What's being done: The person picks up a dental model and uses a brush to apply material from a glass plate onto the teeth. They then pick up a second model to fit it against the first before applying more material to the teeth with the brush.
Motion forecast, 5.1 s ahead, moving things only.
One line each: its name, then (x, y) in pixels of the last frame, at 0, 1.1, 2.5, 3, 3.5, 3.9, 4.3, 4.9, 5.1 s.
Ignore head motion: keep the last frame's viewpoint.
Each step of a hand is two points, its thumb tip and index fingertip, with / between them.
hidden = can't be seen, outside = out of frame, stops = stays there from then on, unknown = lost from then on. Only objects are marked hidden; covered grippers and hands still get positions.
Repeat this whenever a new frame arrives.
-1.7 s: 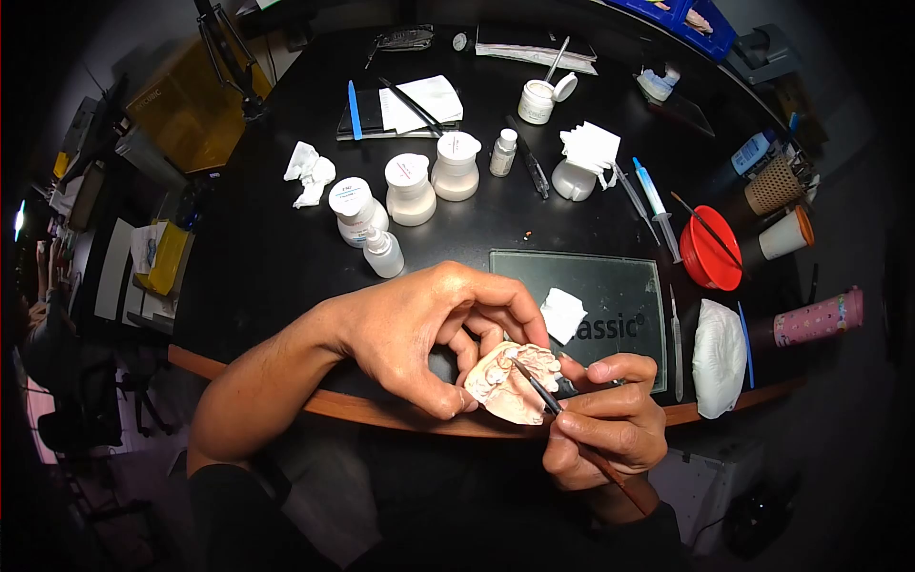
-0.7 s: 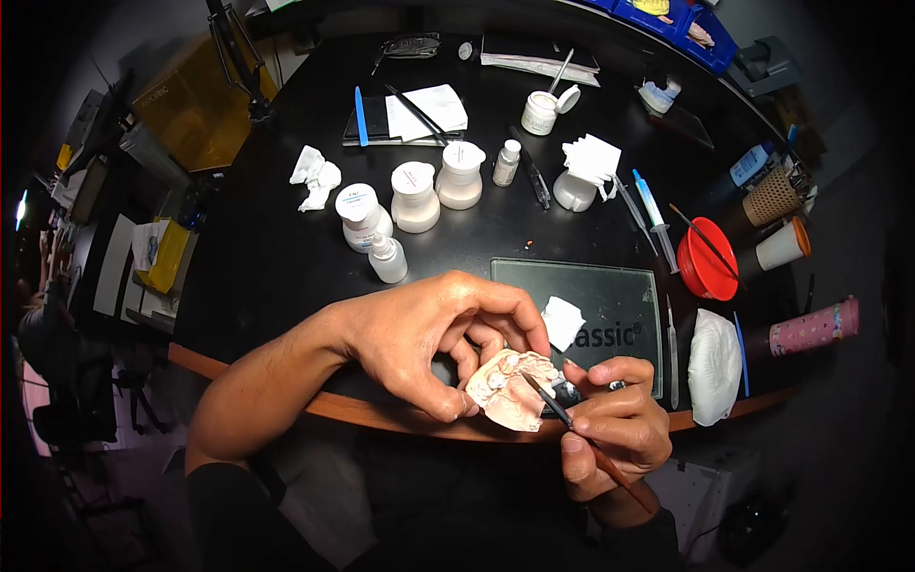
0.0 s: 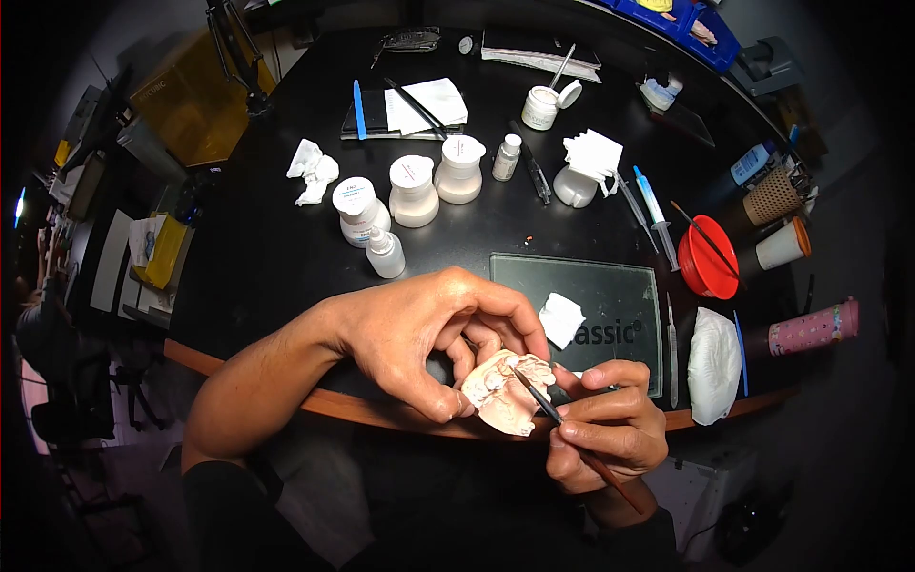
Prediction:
full upper dental plaster model: (508, 392) (506, 394) (506, 395) (505, 396) (519, 381) (534, 336) (535, 342) (536, 343) (545, 330)
brown-handled brush: (578, 442) (580, 443) (584, 446) (584, 447) (746, 380) (764, 300) (755, 413) (709, 429) (674, 400)
left hand: (461, 416)/(534, 359) (461, 418)/(534, 361) (460, 416)/(536, 366) (457, 415)/(536, 365) (475, 415)/(542, 341) (501, 373)/(547, 290) (492, 375)/(553, 302) (497, 380)/(550, 300) (516, 374)/(555, 289)
right hand: (542, 432)/(556, 424) (547, 430)/(558, 429) (546, 436)/(564, 429) (548, 433)/(562, 428) (732, 340)/(743, 341) (741, 283)/(741, 284) (745, 390)/(746, 388) (700, 411)/(696, 386) (653, 362)/(631, 340)

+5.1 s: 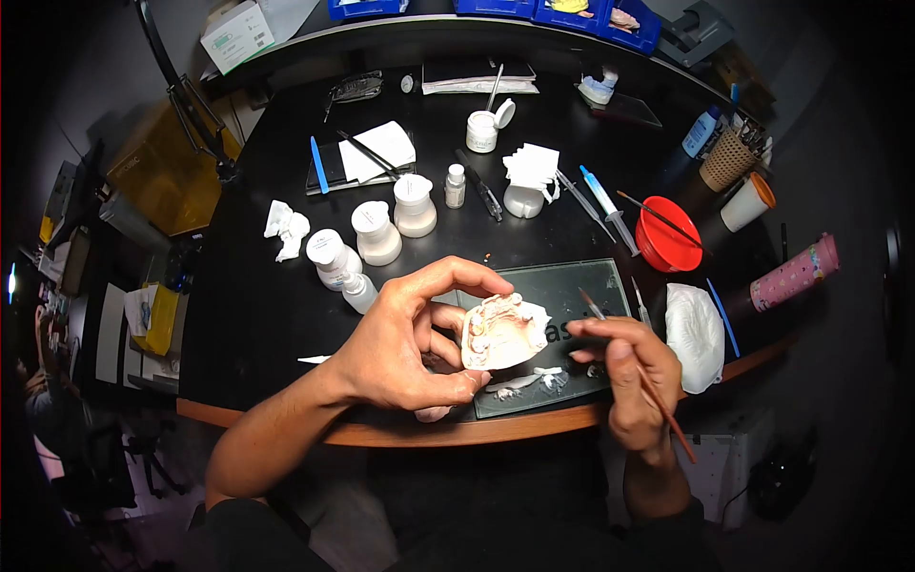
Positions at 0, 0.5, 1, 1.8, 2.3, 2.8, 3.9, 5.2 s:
full upper dental plaster model: (502, 333) (389, 216) (392, 228) (463, 285) (466, 302) (468, 307) stops
brown-handled brush: (640, 373) (533, 380) (484, 402) (580, 288) (593, 291) (574, 294) (566, 301) (566, 303)
horseshoe-shaped lower dental model: (436, 410) (436, 410) (441, 381) (527, 275) (527, 277) (504, 296) (498, 300) (496, 302)
left hand: (484, 376)/(504, 296) (396, 263)/(365, 179) (413, 273)/(376, 184) (474, 341)/(465, 241) (482, 367)/(476, 253) (481, 373)/(482, 259) stops
right hand: (611, 342)/(588, 327) (473, 399)/(493, 352) (422, 420)/(460, 374) (495, 345)/(520, 246) (507, 356)/(536, 238) (503, 378)/(514, 265) (494, 379)/(505, 271) (496, 382)/(503, 277)

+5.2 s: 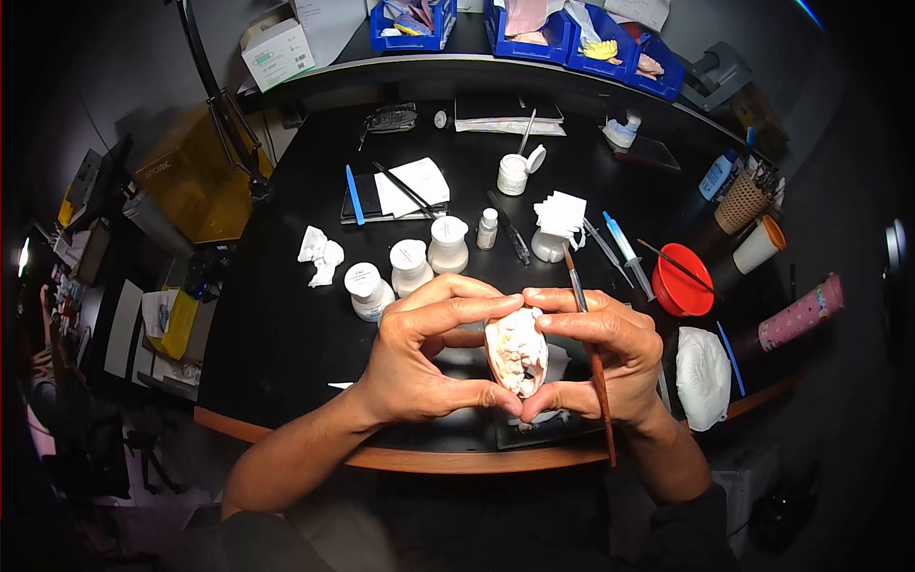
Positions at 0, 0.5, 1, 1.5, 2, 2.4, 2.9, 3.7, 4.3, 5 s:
full upper dental plaster model: (505, 353) (504, 357) (504, 362) (505, 377) (503, 370) (517, 351) (507, 355) (441, 290) (460, 351) (479, 360)
brown-handled brush: (592, 350) (591, 358) (590, 362) (589, 376) (597, 371) (663, 324) (585, 354) (548, 386) (507, 442) (593, 384)
horseshoe-shaped lower dental model: (533, 349) (532, 352) (532, 357) (537, 375) (546, 367) (613, 301) (569, 338) (499, 388) (470, 429) (479, 420)
left hand: (512, 407)/(522, 305) (511, 407)/(519, 315) (511, 414)/(519, 324) (511, 429)/(521, 343) (507, 422)/(519, 335) (502, 409)/(516, 318) (481, 415)/(498, 311) (410, 358)/(422, 229) (411, 406)/(460, 283) (430, 405)/(485, 306)
right hand: (524, 417)/(539, 326) (530, 419)/(532, 332) (531, 421)/(533, 339) (538, 435)/(539, 365) (543, 426)/(550, 357) (580, 348)/(622, 262) (517, 378)/(535, 315) (482, 444)/(494, 373) (459, 453)/(465, 406) (532, 380)/(549, 363)

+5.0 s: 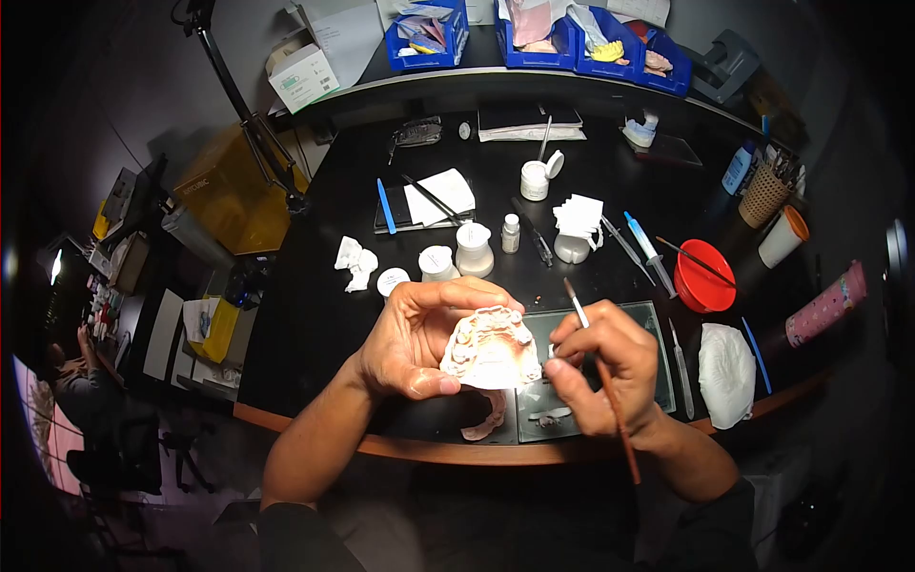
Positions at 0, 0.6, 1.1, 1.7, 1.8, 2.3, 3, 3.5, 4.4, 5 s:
full upper dental plaster model: (492, 350) (538, 331) (543, 336) (546, 346) stops
brown-handled brush: (603, 375) (621, 363) (631, 380) (623, 378) (625, 381) (625, 384) stops
left hand: (447, 391)/(498, 301) (506, 368)/(524, 291) (524, 372)/(537, 297) (524, 380)/(544, 308) stops
right hand: (545, 371)/(560, 355) (557, 346)/(573, 321) (603, 367)/(599, 344) (589, 365)/(589, 352) (583, 366)/(588, 349) (579, 370)/(582, 354) (586, 369)/(584, 358) (586, 368)/(585, 355) (578, 376)/(583, 358) (577, 377)/(583, 359)

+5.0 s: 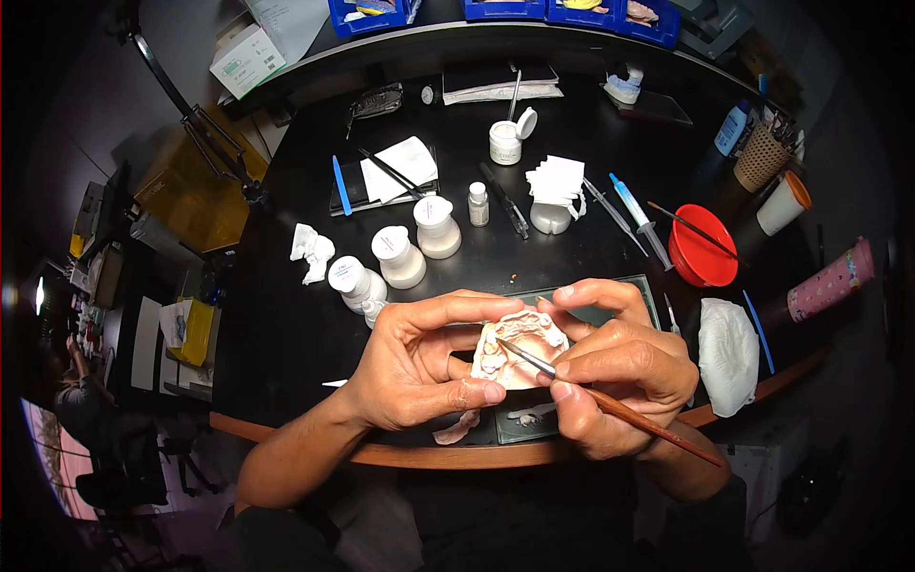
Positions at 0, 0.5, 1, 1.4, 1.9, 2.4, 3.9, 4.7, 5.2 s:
full upper dental plaster model: (519, 348) (520, 347) (515, 342) (508, 322) (502, 323) (505, 328) hidden (523, 365) (523, 375)
brown-handled brush: (609, 402) (629, 399) (723, 339) (679, 424) (679, 446) (678, 445) (679, 446) (615, 425) (604, 429)
right hand: (555, 387)/(561, 369) (577, 382)/(580, 365) (696, 317)/(712, 297) (653, 405)/(660, 399) (642, 421)/(650, 422) (643, 421)/(651, 421) (647, 422)/(650, 421) (565, 408)/(577, 397) (562, 413)/(573, 403)

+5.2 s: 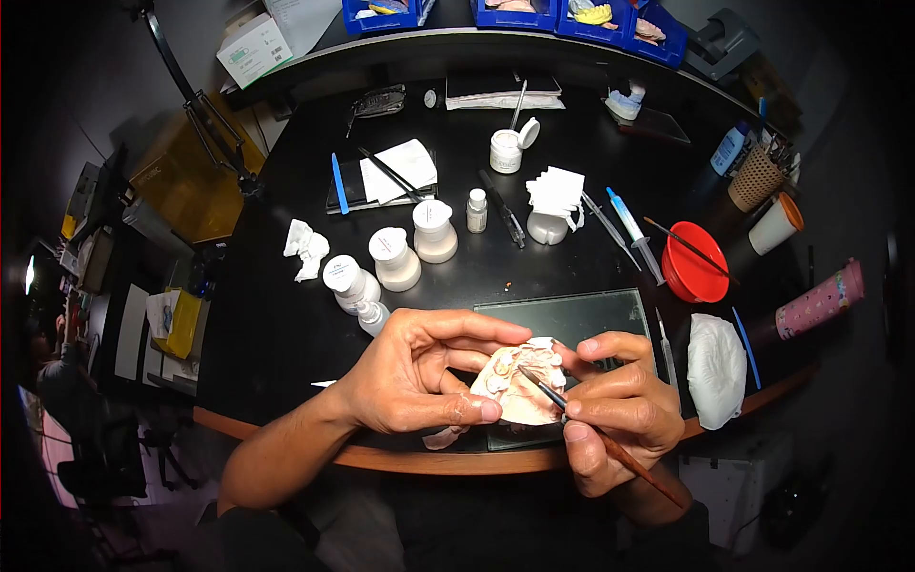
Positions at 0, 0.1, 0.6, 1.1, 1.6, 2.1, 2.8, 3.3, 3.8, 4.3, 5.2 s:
brown-handled brush: (599, 436) (596, 436) (591, 437) (591, 439) (590, 440) (590, 441) (590, 441) (591, 442) (592, 443) (592, 443) (676, 400)

